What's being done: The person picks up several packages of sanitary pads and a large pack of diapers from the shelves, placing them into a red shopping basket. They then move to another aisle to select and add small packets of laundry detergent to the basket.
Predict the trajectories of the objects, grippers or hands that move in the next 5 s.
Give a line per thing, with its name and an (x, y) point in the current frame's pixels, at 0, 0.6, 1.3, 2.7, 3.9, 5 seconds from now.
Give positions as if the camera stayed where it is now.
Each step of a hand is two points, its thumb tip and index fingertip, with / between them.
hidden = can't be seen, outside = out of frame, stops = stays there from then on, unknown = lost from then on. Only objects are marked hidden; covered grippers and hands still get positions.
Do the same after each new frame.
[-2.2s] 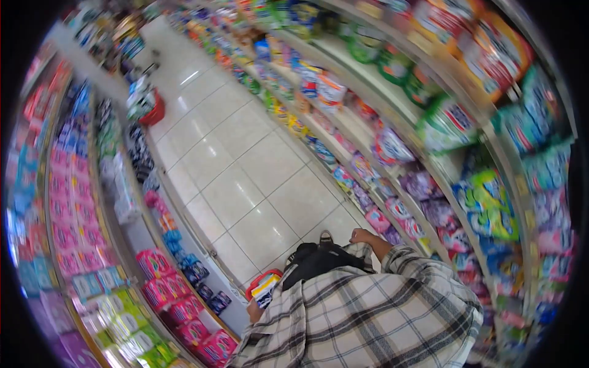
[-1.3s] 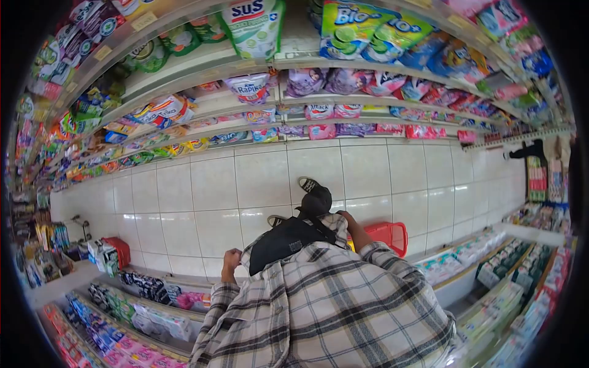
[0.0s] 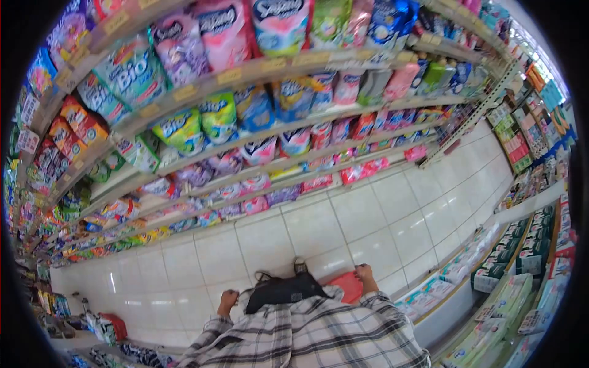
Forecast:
empty red shopping basket: (344, 287) (344, 287) (344, 287) (351, 279) (377, 200) (378, 198)
left hand: (237, 292)/(238, 294) (259, 281)/(254, 282) (376, 302)/(374, 304) (374, 259)/(368, 261) (400, 190)/(393, 188) (385, 248)/(380, 252)
right hand: (354, 265)/(355, 267) (365, 279)/(364, 277) (414, 209)/(412, 210) (461, 259)/(461, 261) (455, 271)/(453, 274) (445, 157)/(443, 156)

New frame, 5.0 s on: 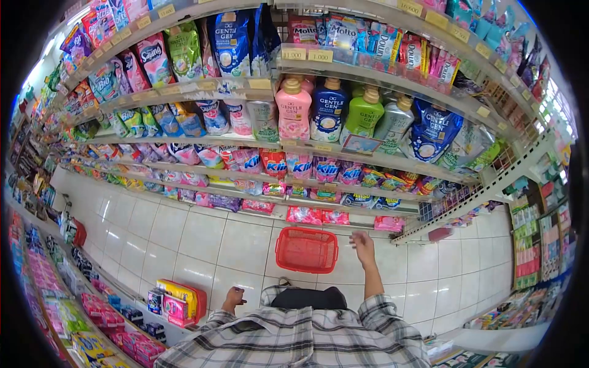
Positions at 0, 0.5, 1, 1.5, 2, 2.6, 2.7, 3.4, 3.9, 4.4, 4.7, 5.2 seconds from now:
blue Downy sachet pack: (383, 45) (383, 45) (383, 45) (394, 41) (409, 49) (421, 78) (425, 71) (391, 35) (387, 40) hidden hidden hidden
left hand: (243, 290)/(241, 290) (240, 290)/(239, 290) (258, 303)/(255, 303) (262, 306)/(260, 306) (256, 296)/(255, 296) (277, 252)/(277, 250) (275, 270)/(272, 270) (250, 310)/(249, 311) (235, 319)/(235, 321) (261, 347)/(261, 349) (242, 352)/(242, 355) (224, 325)/(225, 326)
right hand: (355, 238)/(354, 235) (396, 83)/(401, 74) (389, 44)/(400, 42) (399, 46)/(400, 42) (412, 56)/(411, 45) (425, 93)/(426, 79) (429, 86)/(429, 72) (386, 36)/(390, 36) (382, 46)/(395, 50) (390, 78)/(398, 71) (317, 231)/(317, 229) (286, 271)/(286, 260)

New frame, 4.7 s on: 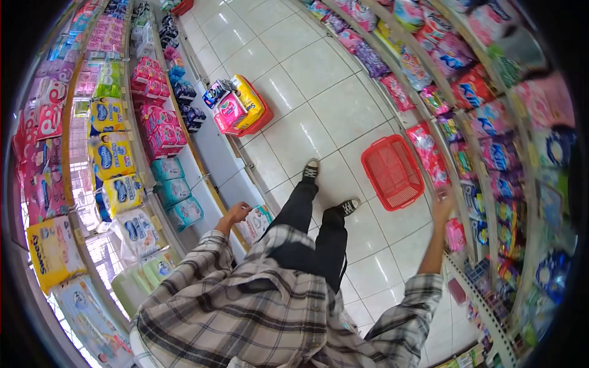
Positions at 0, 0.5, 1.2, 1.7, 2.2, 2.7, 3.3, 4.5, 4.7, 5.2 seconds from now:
empty red shopping basket: (392, 172) (392, 171) (303, 143) (278, 162) (277, 172) (280, 169) (275, 149) (266, 144) stops
red basket filled with sanitary pads and diapers: (237, 106) (237, 106) (237, 106) (237, 106) (240, 109) (272, 95) (338, 102) (384, 157) stops
left hand: (252, 207)/(249, 209) (262, 165)/(262, 165) (272, 149)/(265, 145) (255, 183)/(252, 184) (264, 191)/(265, 193) (259, 189)/(260, 191) (240, 151)/(237, 147) (275, 182)/(267, 173) (261, 217)/(251, 211) (300, 128)/(297, 128)
right hand: (439, 191)/(440, 189) (361, 168)/(371, 160) (275, 158)/(277, 157) (260, 124)/(262, 121) (267, 108)/(270, 108) (303, 95)/(303, 95) (368, 121)/(369, 120) (409, 202)/(410, 201) (377, 250)/(378, 249) (387, 252)/(389, 249)

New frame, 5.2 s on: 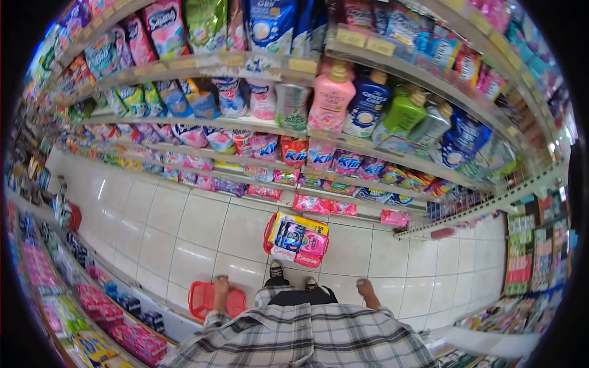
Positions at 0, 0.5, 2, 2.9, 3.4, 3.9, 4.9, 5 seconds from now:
blue Downy sachet pack: (444, 50) (444, 50) (397, 78) (276, 246) (260, 243) hidden hidden hidden
left hand: (227, 278)/(226, 279) (325, 136)/(325, 128) (414, 69)/(405, 57) (279, 250)/(272, 245) (259, 245)/(257, 243) (264, 243)/(265, 242) (273, 283)/(269, 285) (271, 284)/(268, 285)
right hand: (358, 286)/(357, 283) (355, 284)/(356, 281) (368, 279)/(367, 278) (313, 271)/(310, 275) (329, 287)/(329, 290) (325, 283)/(325, 287) (370, 200)/(368, 198) (390, 174)/(388, 170)

